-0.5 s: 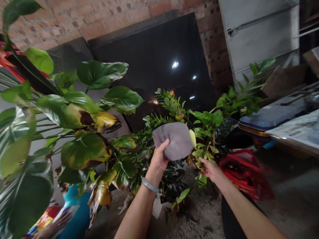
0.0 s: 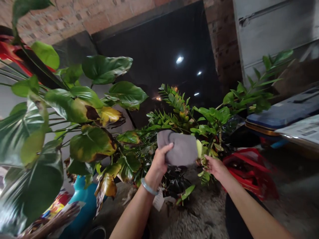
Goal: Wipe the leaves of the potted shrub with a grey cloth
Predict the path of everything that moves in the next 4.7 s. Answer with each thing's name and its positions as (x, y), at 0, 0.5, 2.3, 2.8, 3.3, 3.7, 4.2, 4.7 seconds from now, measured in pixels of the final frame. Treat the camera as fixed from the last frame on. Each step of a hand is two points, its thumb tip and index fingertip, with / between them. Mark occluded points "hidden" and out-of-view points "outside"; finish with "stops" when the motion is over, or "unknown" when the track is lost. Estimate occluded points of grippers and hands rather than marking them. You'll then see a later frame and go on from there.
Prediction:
grey cloth with yellow-green edge: (179, 148) (186, 160) (166, 150) (173, 160) (176, 177) (183, 199) (183, 206) (180, 207)
left hand: (175, 147)/(173, 145) (179, 156)/(177, 153) (162, 151)/(162, 149) (166, 160)/(166, 157) (165, 175)/(165, 171) (169, 186)/(169, 181) (171, 195)/(171, 188) (167, 195)/(166, 186)
right hand: (201, 156)/(204, 157) (203, 157)/(205, 157) (198, 160)/(198, 162) unknown

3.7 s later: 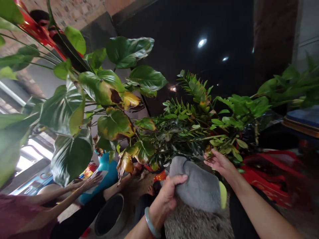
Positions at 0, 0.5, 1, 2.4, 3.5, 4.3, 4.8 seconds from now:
grey cloth with yellow-green edge: (198, 186) (198, 192) (194, 192) (139, 152) (143, 157) (164, 160) (155, 136)
left hand: (185, 172)/(184, 168) (187, 180)/(185, 174) (182, 179)/(180, 172) (133, 158)/(131, 155) (134, 160)/(132, 157) (158, 163)/(156, 161) (149, 147)/(147, 144)
right hand: (210, 152)/(210, 152) (209, 152)/(209, 153) (203, 155)/(205, 154) (206, 155)/(206, 152) stops

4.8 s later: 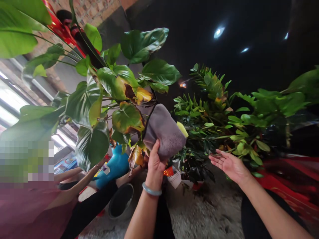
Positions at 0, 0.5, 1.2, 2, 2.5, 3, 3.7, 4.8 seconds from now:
grey cloth with yellow-green edge: (165, 132) (161, 139) (184, 130) (213, 153) (211, 162) (216, 171) (191, 143) (169, 151)
left hand: (160, 143)/(157, 140) (155, 143)/(153, 140) (177, 137)/(176, 136) (202, 141)/(199, 141) (203, 148)/(201, 148) (205, 155)/(203, 156) (184, 145)/(183, 143) (159, 149)/(158, 146)
right hand: (219, 153)/(217, 150) (221, 155)/(219, 153) (219, 154)/(219, 154) (224, 152)/(221, 154) (228, 151)/(223, 153) (233, 150)/(227, 152) (230, 152)/(226, 152) (226, 155)/(221, 152)

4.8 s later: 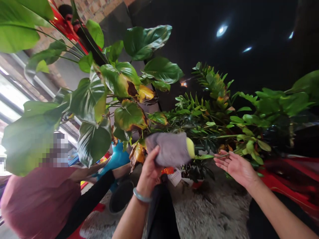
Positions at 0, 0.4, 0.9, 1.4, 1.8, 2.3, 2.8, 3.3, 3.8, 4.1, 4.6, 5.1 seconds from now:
grey cloth with yellow-green edge: (170, 149) (186, 180) (170, 175) (167, 164) (157, 139) (165, 147) (187, 138) (215, 145) (214, 149) (206, 129) (200, 127) (194, 124)
left hand: (161, 147)/(160, 144) (174, 172)/(174, 169) (162, 172)/(162, 173) (163, 164)/(162, 162) (151, 146)/(148, 142) (158, 148)/(156, 146) (177, 136)/(175, 133) (205, 139)/(203, 137) (204, 142)/(203, 140) (198, 133)/(198, 133) (194, 131)/(193, 132) (188, 128)/(185, 127)

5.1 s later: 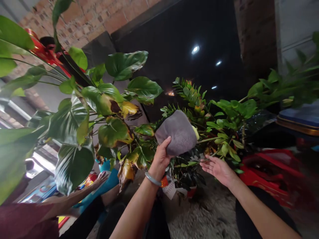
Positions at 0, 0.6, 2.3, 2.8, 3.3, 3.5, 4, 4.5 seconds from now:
grey cloth with yellow-green edge: (177, 133) (183, 146) (176, 191) (180, 192) (164, 177) (159, 150) (175, 143) (176, 146)
left hand: (172, 138)/(171, 137) (177, 150)/(176, 149) (168, 192)/(168, 188) (169, 194)/(169, 192) (153, 174)/(153, 172) (152, 160)/(150, 157) (168, 146)/(166, 145) (168, 150)/(166, 147)

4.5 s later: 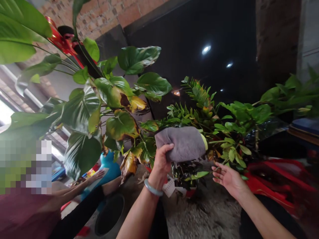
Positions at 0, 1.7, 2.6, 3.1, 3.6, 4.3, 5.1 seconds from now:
grey cloth with yellow-green edge: (181, 144) (145, 151) (174, 188) (190, 192) (194, 153) (206, 169) (194, 133)
left hand: (173, 147)/(171, 144) (137, 156)/(136, 153) (161, 182)/(161, 178) (175, 179)/(176, 175) (186, 151)/(185, 150) (196, 156)/(195, 156) (185, 132)/(184, 129)
right hand: (216, 165)/(216, 163) (212, 168)/(211, 164) (213, 170)/(212, 167) (211, 169)/(213, 168) (210, 168)/(212, 169) (214, 171)/(217, 172) (213, 172)/(216, 170)

